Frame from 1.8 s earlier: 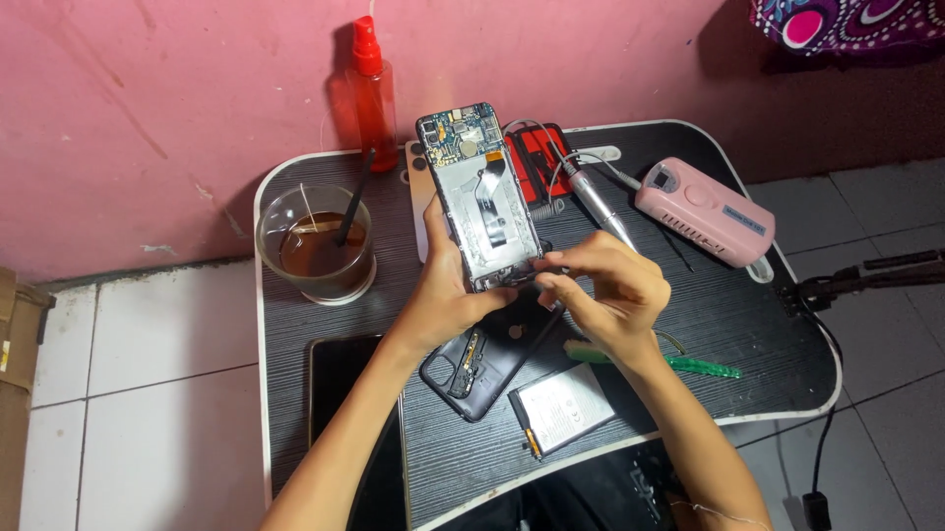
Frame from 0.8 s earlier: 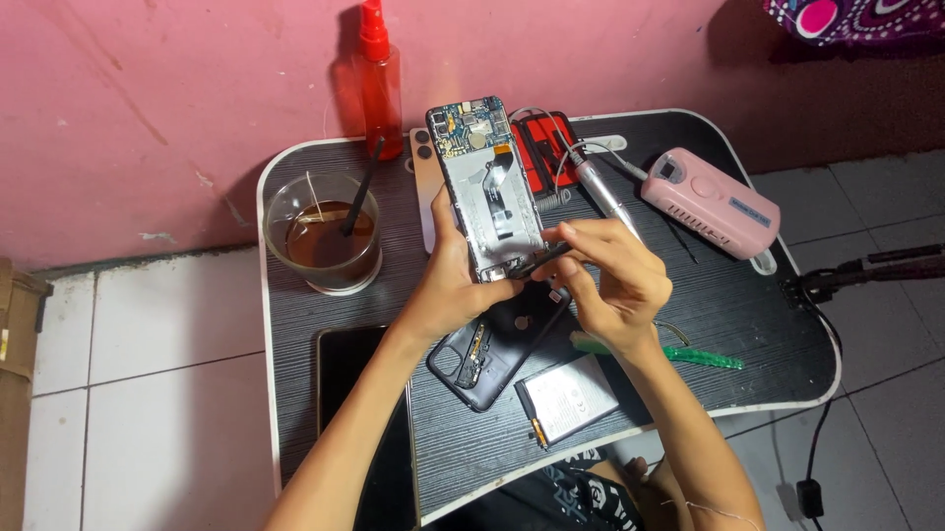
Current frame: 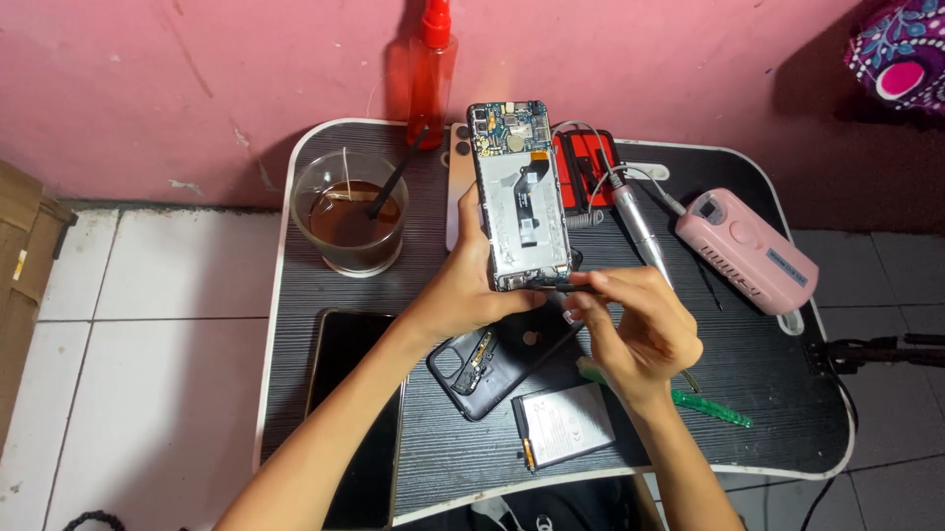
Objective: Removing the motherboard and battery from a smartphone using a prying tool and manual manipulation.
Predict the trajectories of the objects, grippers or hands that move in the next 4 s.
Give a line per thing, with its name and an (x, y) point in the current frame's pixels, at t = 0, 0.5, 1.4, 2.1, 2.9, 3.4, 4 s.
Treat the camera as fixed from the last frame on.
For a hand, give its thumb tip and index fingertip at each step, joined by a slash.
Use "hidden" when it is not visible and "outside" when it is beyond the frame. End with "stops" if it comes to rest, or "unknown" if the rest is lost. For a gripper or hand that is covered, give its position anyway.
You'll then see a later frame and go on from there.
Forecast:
opened smartphone with exposed circuit board: (520, 195) (531, 195) (497, 188) (506, 195) (495, 191) stops
thin black prying tool: (561, 286) (704, 271) hidden hidden (614, 270) (609, 274) (648, 260)
narrow black speaker cover piece: (474, 363) (474, 363) (467, 376) (499, 328) (536, 273) (529, 278) (573, 254)
left hand: (539, 296)/(496, 170) (539, 297)/(502, 168) (508, 264)/(476, 162) (510, 264)/(480, 196) (510, 259)/(472, 182) (507, 259)/(461, 170) (512, 260)/(451, 171)
right hand: (577, 293)/(592, 274) (729, 263)/(735, 250) (508, 360)/(503, 365) (488, 371)/(488, 372) (567, 263)/(583, 245) (555, 271)/(577, 257) (597, 244)/(617, 238)

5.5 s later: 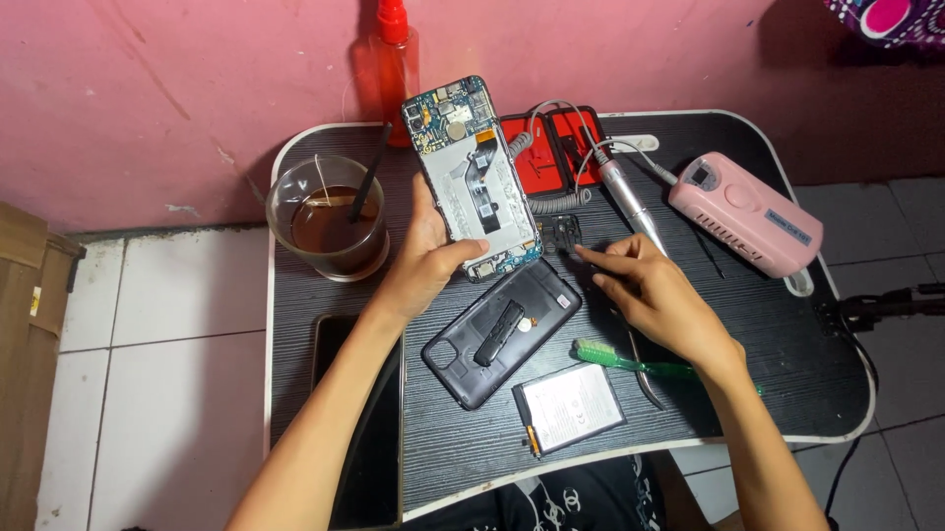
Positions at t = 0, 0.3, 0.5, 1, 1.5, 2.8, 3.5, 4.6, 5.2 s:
opened smartphone with exposed circuit board: (471, 178) (474, 180) (477, 180) (493, 190) (498, 194) (531, 225) (516, 215) (490, 196) (487, 196)
silver phone battery: (569, 407) (569, 407) (569, 407) (569, 407) (564, 420) (645, 310) (648, 266) (715, 254) (703, 275)
left hand: (485, 249)/(440, 158) (491, 249)/(433, 160) (500, 251)/(436, 160) (505, 253)/(477, 165) (508, 257)/(485, 174) (532, 247)/(520, 182) (524, 254)/(490, 179) (507, 236)/(460, 156) (506, 235)/(458, 158)
right hand: (599, 281)/(579, 251) (598, 293)/(589, 262) (592, 297)/(584, 275) (587, 477)/(554, 391) (574, 464)/(555, 389) (639, 321)/(671, 289) (633, 260)/(664, 236) (713, 247)/(721, 234) (700, 267)/(719, 250)

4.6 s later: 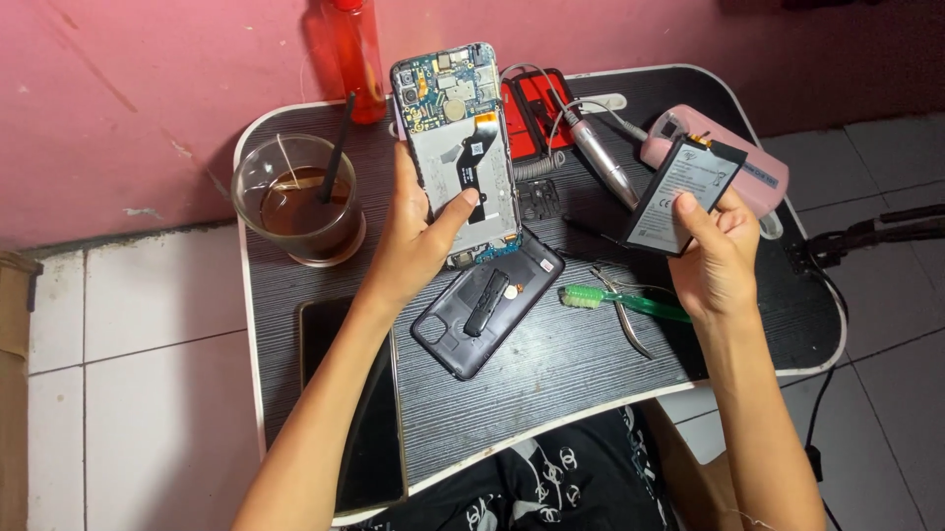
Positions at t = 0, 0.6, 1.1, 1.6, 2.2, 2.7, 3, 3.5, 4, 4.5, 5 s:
opened smartphone with exposed circuit board: (458, 156) (455, 157) (458, 158) (469, 168) (488, 183) (480, 168) (489, 169) (497, 176) (497, 180) (490, 184) (491, 188)
silver phone battery: (684, 196) (673, 219) (705, 217) (709, 239) (594, 209) (509, 195) (498, 203) stops
left hand: (479, 195)/(423, 117) (477, 195)/(422, 120) (484, 195)/(424, 123) (493, 206)/(443, 130) (484, 198)/(465, 145) (461, 178)/(443, 130) (471, 176)/(457, 126) (479, 179)/(468, 123) (473, 179)/(485, 134) (478, 180)/(491, 145) (478, 182)/(483, 157)
right hand: (682, 189)/(688, 176) (671, 212)/(688, 194) (698, 213)/(725, 203) (703, 232)/(733, 221) (603, 195)/(626, 164) (516, 189)/(537, 154) (506, 193)/(528, 155) (505, 203)/(546, 154) (508, 202)/(546, 152) (512, 209)/(539, 146) (530, 275)/(548, 172)

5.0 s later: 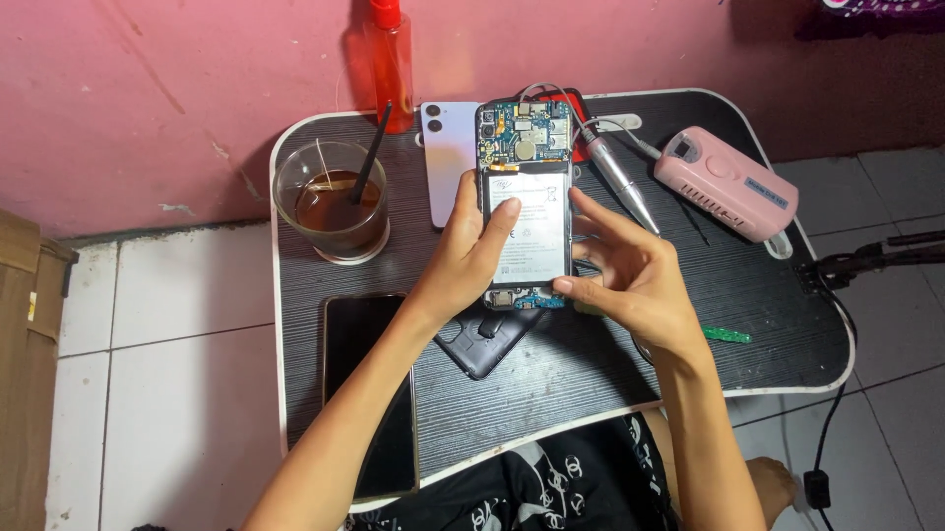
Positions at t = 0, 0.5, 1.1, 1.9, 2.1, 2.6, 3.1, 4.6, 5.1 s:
opened smartphone with exposed circuit board: (526, 205) (533, 209) (549, 204) (551, 221) (556, 218) (567, 218) (577, 222) (601, 232) (611, 256)
silver phone battery: (527, 226) (535, 228) (553, 226) (550, 250) (551, 251) (557, 254) (562, 261) (587, 277) (588, 295)
left hand: (515, 199)/(520, 176) (559, 279)/(520, 184) (539, 230)/(529, 162) (535, 213)/(543, 162) (538, 214)/(548, 160) (552, 225)/(566, 184) (558, 233)/(564, 210) (574, 264)/(580, 224) (576, 284)/(580, 251)
right hand: (558, 290)/(580, 193) (558, 287)/(581, 194) (587, 292)/(604, 185) (553, 290)/(545, 198) (557, 279)/(551, 190) (569, 199)/(626, 182) (568, 206)/(639, 193) (592, 232)/(641, 214) (598, 264)/(616, 263)

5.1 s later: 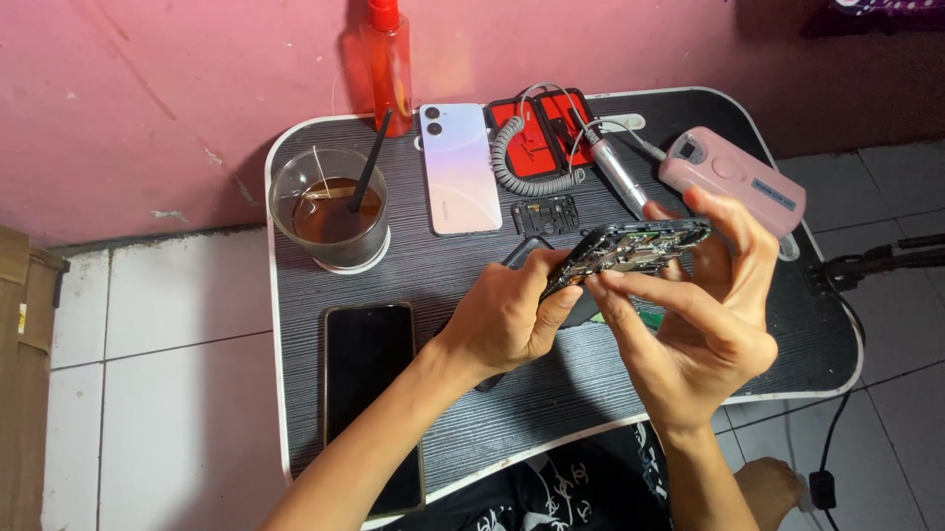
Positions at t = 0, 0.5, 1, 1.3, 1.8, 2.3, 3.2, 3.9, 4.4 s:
opened smartphone with exposed circuit board: (608, 265) (620, 276) (631, 300) (638, 307) (637, 292) (625, 274) (619, 281) (615, 287) (617, 291)
silver phone battery: (585, 305) hidden hidden hidden hidden hidden (595, 322) (595, 334) (592, 336)
left hand: (572, 293)/(576, 258) (580, 304)/(586, 265) (583, 328)/(591, 291) (585, 336)/(593, 300) (586, 324)/(596, 287) (584, 307)/(590, 271) (575, 302)/(576, 280) (572, 299)/(567, 294) (571, 302)/(567, 294)
right hand: (595, 276)/(614, 275) (601, 289)/(621, 285) (593, 305)/(607, 320) (609, 299)/(613, 329) (602, 309)/(624, 316) (598, 287)/(739, 156) (592, 281)/(693, 190) (593, 291)/(659, 229) (594, 288)/(665, 226)

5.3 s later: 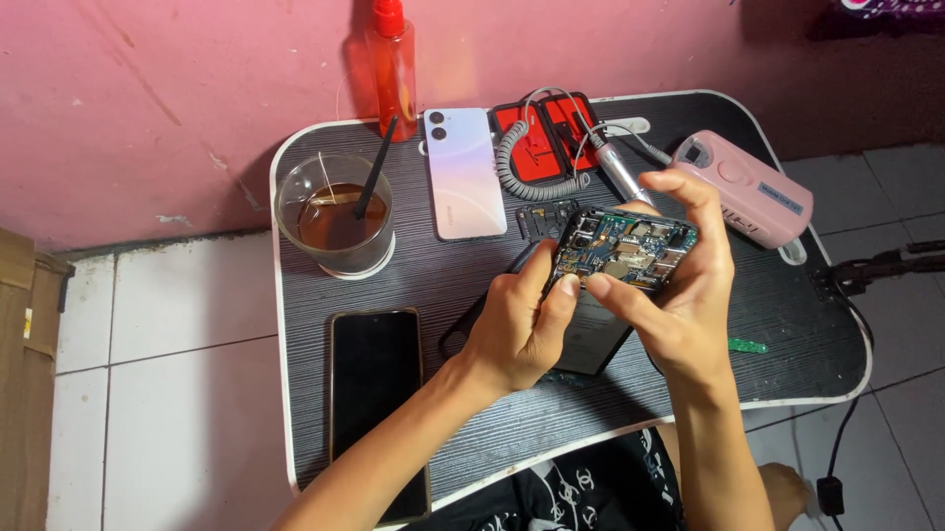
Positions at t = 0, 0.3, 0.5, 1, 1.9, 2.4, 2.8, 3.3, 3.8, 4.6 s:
opened smartphone with exposed circuit board: (608, 286) (599, 283) (581, 276) (556, 245) (510, 213) (524, 199) (537, 190) (551, 165) (561, 162) (550, 180)
silver phone battery: (594, 329) (588, 323) (576, 315) (556, 275) (515, 232) (531, 217) (542, 207) (555, 183) (561, 178) (551, 204)
left hand: (571, 283)/(571, 272) (568, 273)/(572, 266) (545, 251)/(565, 228) (548, 227)/(555, 202) (506, 201)/(500, 179) (544, 255)/(510, 155) (561, 272)/(518, 148) (552, 259)/(517, 160) (546, 271)/(518, 162) (539, 236)/(528, 186)
right hand: (591, 276)/(648, 186) (579, 258)/(644, 177) (583, 264)/(612, 161) (571, 246)/(581, 234) (550, 283)/(547, 254) (567, 262)/(563, 236) (572, 261)/(572, 235) (577, 235)/(581, 217) (582, 230)/(588, 205) (562, 262)/(583, 225)

